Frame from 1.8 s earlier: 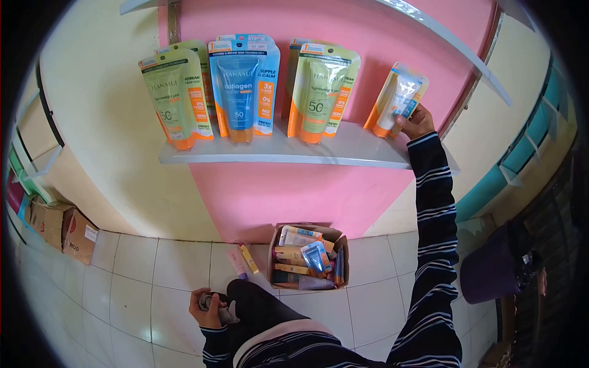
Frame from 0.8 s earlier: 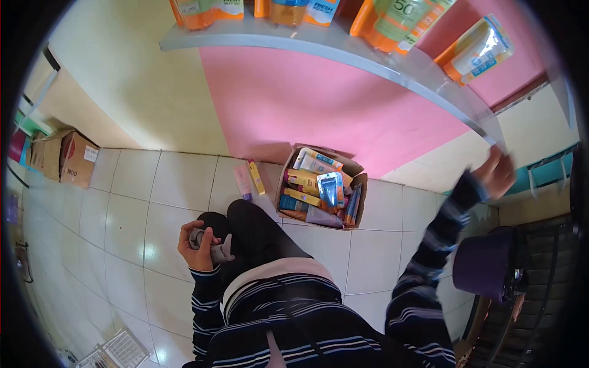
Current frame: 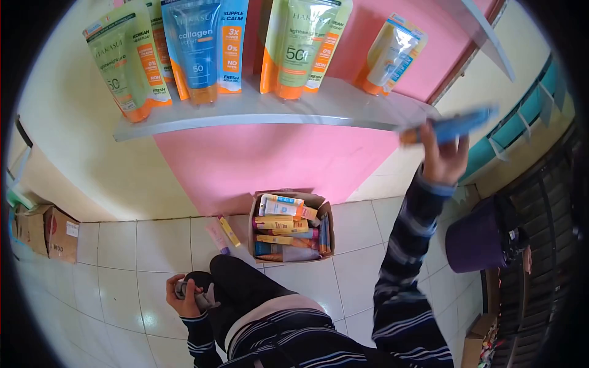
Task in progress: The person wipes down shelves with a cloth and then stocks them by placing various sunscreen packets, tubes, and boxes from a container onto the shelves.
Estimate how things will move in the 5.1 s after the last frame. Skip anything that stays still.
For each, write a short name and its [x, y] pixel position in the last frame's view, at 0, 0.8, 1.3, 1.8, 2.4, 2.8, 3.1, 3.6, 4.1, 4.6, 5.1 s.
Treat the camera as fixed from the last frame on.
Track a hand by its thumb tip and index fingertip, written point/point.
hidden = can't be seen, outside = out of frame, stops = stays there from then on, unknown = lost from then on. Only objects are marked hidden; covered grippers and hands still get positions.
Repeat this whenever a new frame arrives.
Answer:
grey cloth: [201, 295] [201, 297] [201, 298] [200, 295] [198, 300] [190, 300] [189, 303] [191, 301] [200, 302] stops
white sunscreen packet: [392, 55] [392, 55] [392, 55] [392, 55] [392, 55] [392, 55] [392, 55] [392, 55] [392, 55] [391, 55] [413, 69]
blue sunscreen packet: [451, 126] [403, 66] [405, 63] [444, 89] [178, 245] [162, 244] [159, 247] [165, 246] [180, 247] stops
blue sunscreen packet: [204, 46] [204, 46] [204, 46] [204, 46] [204, 46] [209, 39] stops
left hand: [191, 280]/[183, 277] [192, 282]/[184, 279] [193, 282]/[185, 279] [190, 280]/[183, 278] [179, 268]/[186, 261] [166, 268]/[178, 263] [165, 269]/[175, 262] [169, 269]/[179, 262] [182, 269]/[192, 267] stops
right hand: [412, 128]/[444, 117] [378, 91]/[422, 84] [378, 91]/[418, 84] [419, 109]/[447, 105] [223, 257]/[217, 167] outside outside outside outside [417, 49]/[410, 31] [437, 62]/[431, 47]

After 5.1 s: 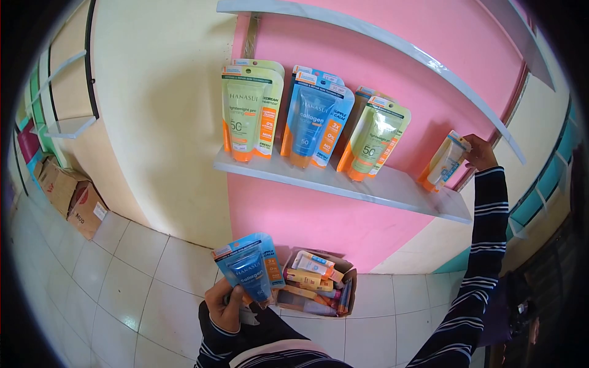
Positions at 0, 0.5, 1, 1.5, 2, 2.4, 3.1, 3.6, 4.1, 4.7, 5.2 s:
white sunscreen packet: [445, 162] [445, 163] [442, 159] [441, 166] [441, 166] [441, 166] [441, 166] [441, 166] [458, 167] [376, 138] [376, 137]
blue sunscreen packet: [249, 269] [246, 266] [246, 267] [263, 271] [252, 269] [251, 267] [251, 268] [251, 268] [244, 271] stops
green sunscreen packet: [375, 140] [375, 140] [375, 140] [375, 140] [403, 145] [424, 155] [420, 147] [410, 153] stops
left hand: [239, 285]/[246, 285] [238, 285]/[243, 285] [238, 285]/[243, 287] [252, 288]/[256, 289] [243, 286]/[248, 287] [242, 285]/[247, 285] [242, 285]/[247, 286] [242, 286]/[247, 285] [234, 287]/[239, 287] stops
right hand: [464, 155]/[461, 142] [462, 154]/[459, 142] [459, 150]/[457, 136] [420, 126]/[422, 109] [436, 130]/[435, 123] [450, 138]/[450, 131] [444, 128]/[442, 122] [450, 128]/[448, 118] [481, 157]/[480, 155] [404, 114]/[402, 107] [409, 112]/[407, 106]

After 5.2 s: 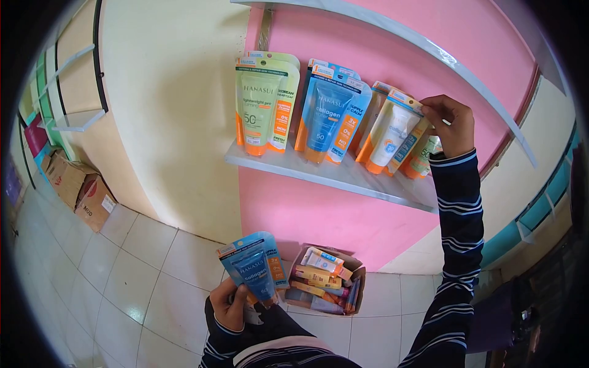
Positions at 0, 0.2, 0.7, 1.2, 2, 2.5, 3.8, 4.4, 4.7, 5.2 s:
grey cloth: [251, 315] [252, 315] [255, 314] [268, 262] [237, 285] [237, 284] [239, 287] [241, 288] [246, 295] [245, 304]
blue sunscreen packet: [252, 266] [253, 267] [260, 266] [315, 211] [325, 145] [329, 114] [332, 112] [329, 116] stops
green sunscreen packet: [422, 155] [422, 155] [422, 155] [422, 155] [422, 155] [422, 155] [422, 155] [422, 155] [422, 155] [437, 156]
left hand: [244, 285]/[250, 282] [245, 286]/[251, 283] [249, 284]/[255, 281] [285, 256]/[290, 250] [244, 267]/[249, 262] [243, 267]/[248, 261] [245, 270]/[250, 264] [245, 271]/[248, 266] [242, 273]/[246, 272] [237, 279]/[242, 277]
right hand: [425, 108]/[423, 103] [423, 107]/[421, 102] [434, 114]/[435, 99] [323, 238]/[341, 184] unknown

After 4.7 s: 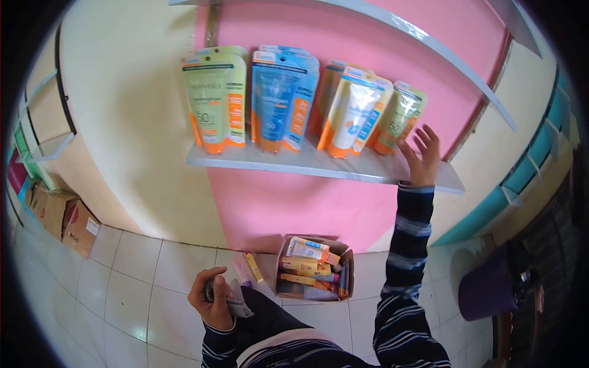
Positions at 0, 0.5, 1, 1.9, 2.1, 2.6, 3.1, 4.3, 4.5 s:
grey cloth: [228, 296] [229, 305] [221, 313] [243, 307] [248, 310] [251, 317] [242, 321] [244, 327] hidden
green sunscreen packet: [399, 119] [406, 126] [391, 141] stops
yellow box with magenta top: [298, 279] [298, 279] [298, 279] [236, 281] [227, 292] [226, 299] [229, 298] hidden hidden
bunch of yellow boxes: [300, 263] [300, 263] [300, 263] [300, 263] [300, 263] [300, 263] [294, 263] [227, 296] [215, 305]
left hand: [220, 274]/[225, 273] [217, 282]/[222, 278] [209, 293]/[212, 290] [233, 286]/[232, 286] [238, 289]/[238, 291] [238, 299]/[236, 297] [239, 297]/[241, 297] [238, 304]/[232, 298] [220, 307]/[222, 304]
right hand: [403, 140]/[424, 128] [403, 153]/[400, 135] [412, 227]/[419, 223] [251, 286]/[250, 283] [259, 294]/[257, 290] [322, 289]/[321, 283] [301, 272]/[302, 258] [236, 308]/[237, 287] [237, 281]/[240, 268]

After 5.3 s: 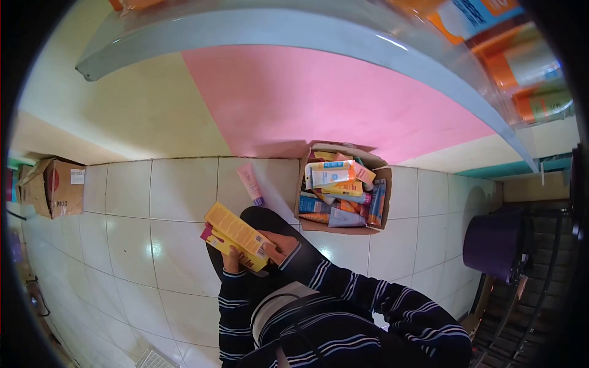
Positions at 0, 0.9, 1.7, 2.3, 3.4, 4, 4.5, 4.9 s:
grey cloth: hidden hidden [262, 291] [239, 284] hidden hidden hidden hidden
bunch of yellow boxes: [232, 249] [256, 240] [238, 256] [201, 267] hidden hidden hidden hidden
yellow box with barcode: [239, 231] [252, 238] [221, 263] [188, 276] hidden hidden hidden hidden
yellow box with magenta top: [343, 188] [343, 188] [357, 195] [347, 173] hidden hidden hidden hidden
pink Sheer Glow box: [363, 173] [363, 173] [363, 173] [345, 180] hidden hidden hidden hidden
white and orange sunscreen packet: [330, 174] [330, 174] [330, 176] [314, 175] hidden hidden hidden hidden
left hand: [232, 248]/[235, 231] [255, 244]/[260, 230] [225, 268]/[226, 247] [194, 275]/[185, 262] unknown
right hand: [264, 247]/[257, 233] [286, 260]/[279, 234] [354, 208]/[365, 194] [340, 184]/[352, 173] unknown

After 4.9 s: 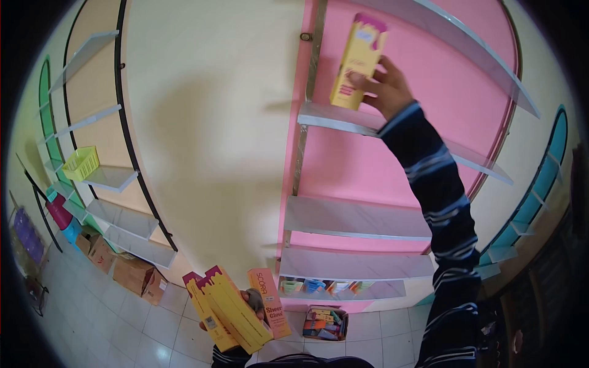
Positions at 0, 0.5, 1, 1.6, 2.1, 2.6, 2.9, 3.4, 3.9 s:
grey cloth: [252, 300] [247, 308] [246, 311] [246, 304] [229, 317] [254, 303] [305, 337] [324, 326] [310, 331]
yellow box with magenta top: hidden hidden hidden hidden hidden hidden hidden [319, 261] [375, 80]
bunch of yellow boxes: [232, 309] [227, 317] [224, 321] [226, 314] [214, 328] [237, 317] [284, 285] [292, 287] [281, 296]
yellow box with barcode: [208, 313] [204, 322] [200, 325] [203, 325] [196, 341] [216, 326] [264, 297] [283, 295] [267, 304]
yellow box with magenta top: [359, 62] [326, 71] stops
pink Sheer Glow box: [270, 303] [260, 314] [258, 313] [385, 123] [324, 70] stops
left hand: [198, 320]/[243, 297] [194, 329]/[240, 310] [190, 331]/[237, 306] [193, 334]/[218, 293] [189, 348]/[202, 310] [208, 340]/[230, 295] [264, 312]/[282, 276] [294, 293]/[297, 274] [266, 304]/[273, 282]
right hand: [353, 80]/[360, 66] [318, 81]/[328, 71] [322, 283]/[311, 253] [366, 161]/[380, 125] [325, 90]/[339, 80] [351, 113]/[372, 98] [309, 303]/[301, 271] [334, 277]/[337, 257] [375, 91]/[379, 79]

